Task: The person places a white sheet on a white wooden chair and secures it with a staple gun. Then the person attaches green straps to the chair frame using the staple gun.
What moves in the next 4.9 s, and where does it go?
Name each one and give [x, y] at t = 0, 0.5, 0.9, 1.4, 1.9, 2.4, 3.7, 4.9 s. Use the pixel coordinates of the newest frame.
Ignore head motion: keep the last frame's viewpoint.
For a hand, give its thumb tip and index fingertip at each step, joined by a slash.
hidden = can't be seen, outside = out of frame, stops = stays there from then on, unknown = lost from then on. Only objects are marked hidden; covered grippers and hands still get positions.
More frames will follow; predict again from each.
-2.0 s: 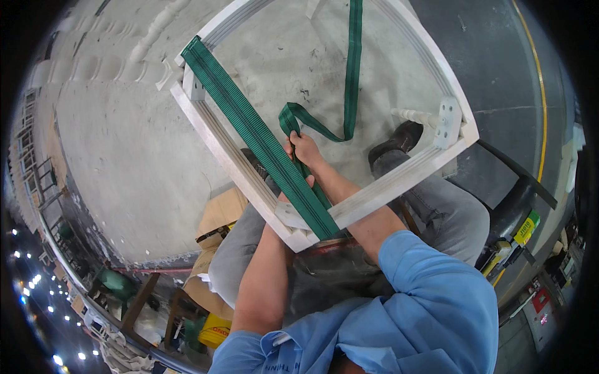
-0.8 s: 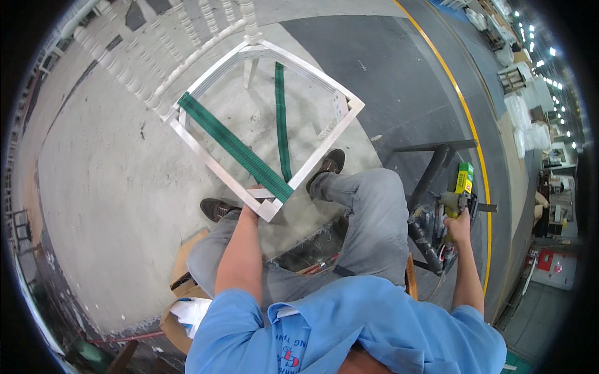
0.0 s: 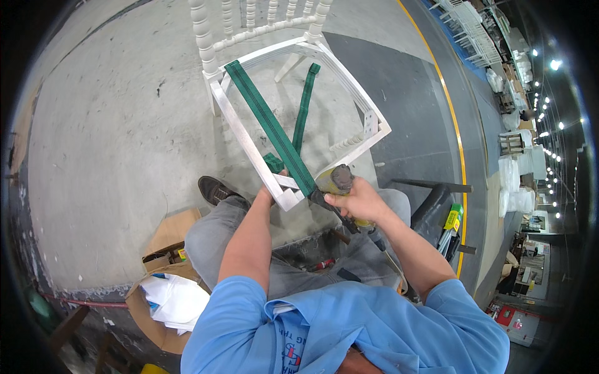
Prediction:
yellow pneumatic staple gun: [339, 192] [336, 192] [356, 199] [416, 216] [382, 206] [343, 191] [452, 251] [445, 247]
red-and-white handled scissors: [444, 272] [444, 272] [444, 272] [444, 272] hidden hidden hidden [433, 281]
green webbing strap: [271, 129] [273, 129] [270, 130] [256, 127] [268, 120] [268, 120] [271, 130] [242, 153]
long green webbing strap: [301, 122] [303, 121] [302, 119] [311, 137] [325, 140] [308, 126] [341, 146] [327, 163]
left hand: [289, 166]/[295, 166] [288, 167]/[290, 168] [281, 171]/[284, 171] [309, 195]/[295, 186] [295, 169]/[303, 172] [294, 163]/[302, 166] [306, 187]/[313, 197] [264, 210]/[271, 211]
right hand: [326, 198]/[330, 191] [321, 204]/[324, 194] [343, 207]/[347, 201] [392, 215]/[389, 211] [355, 208]/[354, 202] [324, 195]/[325, 189] [445, 240]/[437, 241] [428, 274]/[435, 270]

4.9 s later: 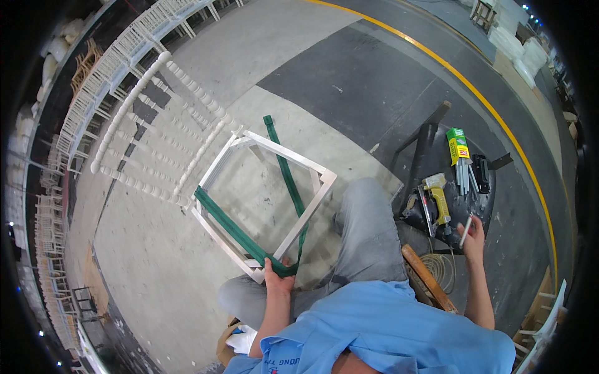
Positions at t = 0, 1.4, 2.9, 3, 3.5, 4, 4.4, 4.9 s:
red-and-white handled scissors: [466, 229] [277, 259] [462, 217] stops
green webbing strap: [234, 230] [226, 230] [232, 245] stops
long green webbing strap: [295, 196] [267, 199] [301, 213] [302, 220] [296, 236] [291, 229] [292, 239] [295, 240]
left hand: [267, 258]/[275, 255] [251, 271]/[256, 268] [308, 255]/[301, 248] [302, 246]/[299, 240] [280, 233]/[284, 230] [291, 232]/[294, 232] [281, 241]/[285, 238] [284, 240]/[277, 237]
right hand: [457, 226]/[467, 213] [288, 250]/[278, 248] [354, 187]/[353, 179] [321, 220]/[314, 210] [328, 254]/[326, 253] [302, 227]/[303, 226] [298, 233]/[292, 227] [294, 229]/[288, 226]

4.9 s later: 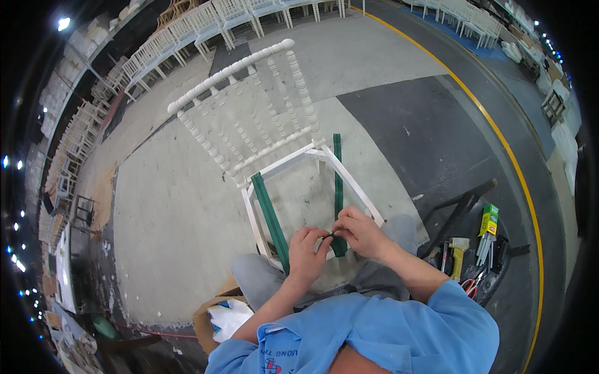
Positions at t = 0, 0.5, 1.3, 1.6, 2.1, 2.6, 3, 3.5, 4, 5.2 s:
yellow pneumatic staple gun: [457, 256] [457, 256] [457, 256] [457, 256] [457, 256] [457, 256] [455, 252] [337, 151] [323, 150] [323, 156]
long green webbing strap: [337, 241] [326, 203] [340, 201] [342, 199] [341, 200] [334, 203] [339, 200] [340, 195] [342, 199] [344, 202]
left hand: [327, 238]/[323, 232] [299, 163]/[297, 165] [305, 151]/[302, 152] [305, 158]/[302, 153] [313, 165]/[310, 152] [310, 167]/[308, 151] [312, 165]/[307, 151] [315, 163]/[310, 151] [316, 164]/[311, 151] [318, 166]/[318, 167]
right hand: [340, 232]/[337, 227] [348, 245]/[347, 232] [315, 164]/[312, 150] [315, 164]/[312, 149] [338, 159]/[337, 149] [465, 268]/[471, 268] [452, 249]/[458, 238] [329, 150]/[333, 148] [311, 148]/[316, 146] [307, 151]/[313, 151]

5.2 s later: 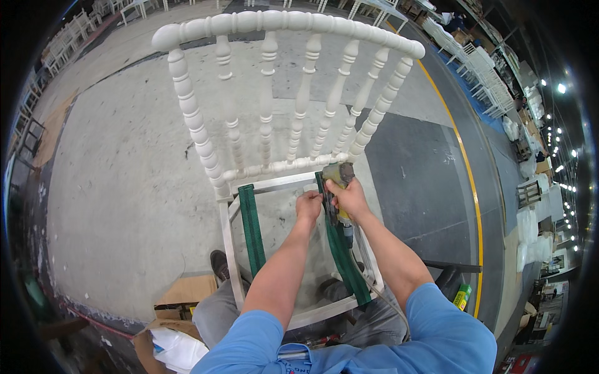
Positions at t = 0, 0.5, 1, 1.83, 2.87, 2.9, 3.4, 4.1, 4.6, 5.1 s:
yellow pneumatic staple gun: [338, 189] [337, 188] [344, 185] [458, 321] [430, 325] stops
long green webbing strap: [340, 248] [340, 247] [340, 244] [325, 246] [336, 248] [342, 251] [322, 229] [326, 224] [329, 217] [315, 220]
left hand: [321, 194]/[321, 195] [322, 194]/[321, 195] [326, 191]/[326, 194] [333, 296]/[339, 298] [339, 300]/[343, 299] [344, 304]/[347, 304] [340, 280]/[323, 267] [345, 278]/[323, 273] [349, 281]/[327, 274] [344, 282]/[322, 276]
right hand: [326, 180]/[330, 181] [326, 182]/[329, 183] [332, 181]/[336, 182] [465, 315]/[461, 313] [374, 290]/[369, 291] [361, 286]/[357, 289] [332, 276]/[329, 279] [350, 268]/[329, 277] [349, 266]/[342, 259] [339, 266]/[334, 259]

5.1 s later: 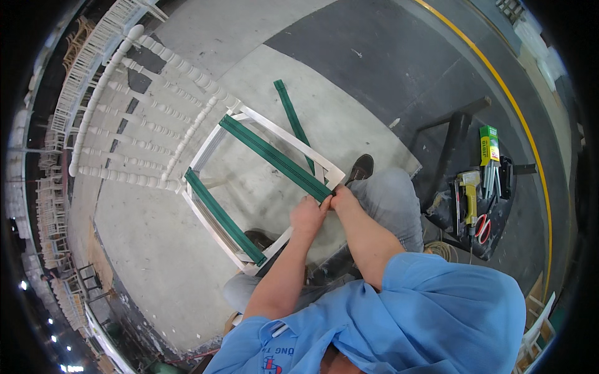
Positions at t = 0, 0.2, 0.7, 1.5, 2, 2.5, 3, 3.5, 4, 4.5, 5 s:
yellow pneumatic staple gun: [468, 194] [468, 194] [468, 194] [468, 194] [468, 194] [472, 187] [347, 180] [339, 181] [334, 192] [363, 178] [360, 185]
long green webbing strap: [276, 160] [275, 159] [273, 168] [275, 167] [277, 155] [274, 151] [281, 144] [282, 145] [284, 141] [274, 150] [283, 157]
left hand: [332, 196]/[312, 202] [332, 197]/[311, 204] [309, 199]/[315, 202] [309, 178]/[316, 178] [314, 153]/[322, 152] [308, 165]/[314, 163] [317, 164]/[322, 163] [319, 167]/[323, 165] [322, 164]/[328, 166] [323, 202]/[321, 197] [343, 202]/[345, 196]
right hand: [336, 181]/[327, 177] [335, 179]/[326, 176] [330, 178]/[322, 174] [326, 183]/[319, 181] [416, 184]/[416, 181] [465, 194]/[474, 180] [338, 190]/[342, 183] [330, 192]/[337, 184] [325, 202]/[334, 195] [353, 178]/[358, 176] [347, 186]/[352, 186]

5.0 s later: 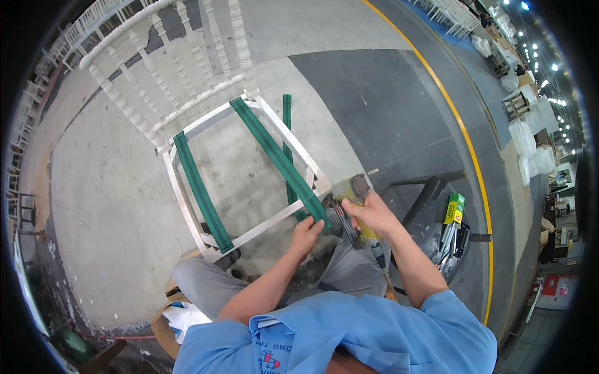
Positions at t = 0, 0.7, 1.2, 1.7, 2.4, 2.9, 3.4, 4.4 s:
yellow pneumatic staple gun: [356, 204] [330, 196] [320, 202] [435, 204] [434, 249] stops
red-and-white handled scissors: hidden hidden hidden hidden [431, 271] [447, 273] [345, 192] [451, 245]
long green webbing strap: [281, 161] [274, 148] [270, 145] [270, 153] [267, 152] [275, 152] [278, 152] [271, 155]
left hand: [321, 220]/[323, 216] [295, 180]/[306, 184] [294, 179]/[304, 181] [297, 200]/[298, 194] [303, 209]/[300, 204] [290, 190]/[298, 196] [293, 185]/[299, 190] [280, 227]/[272, 222]
right hand: [342, 202]/[343, 204] [318, 198]/[323, 197] [311, 206]/[317, 203] [424, 195]/[420, 197] [433, 259]/[439, 259] [441, 274]/[449, 264] [349, 201]/[344, 187] [443, 242]/[452, 240]

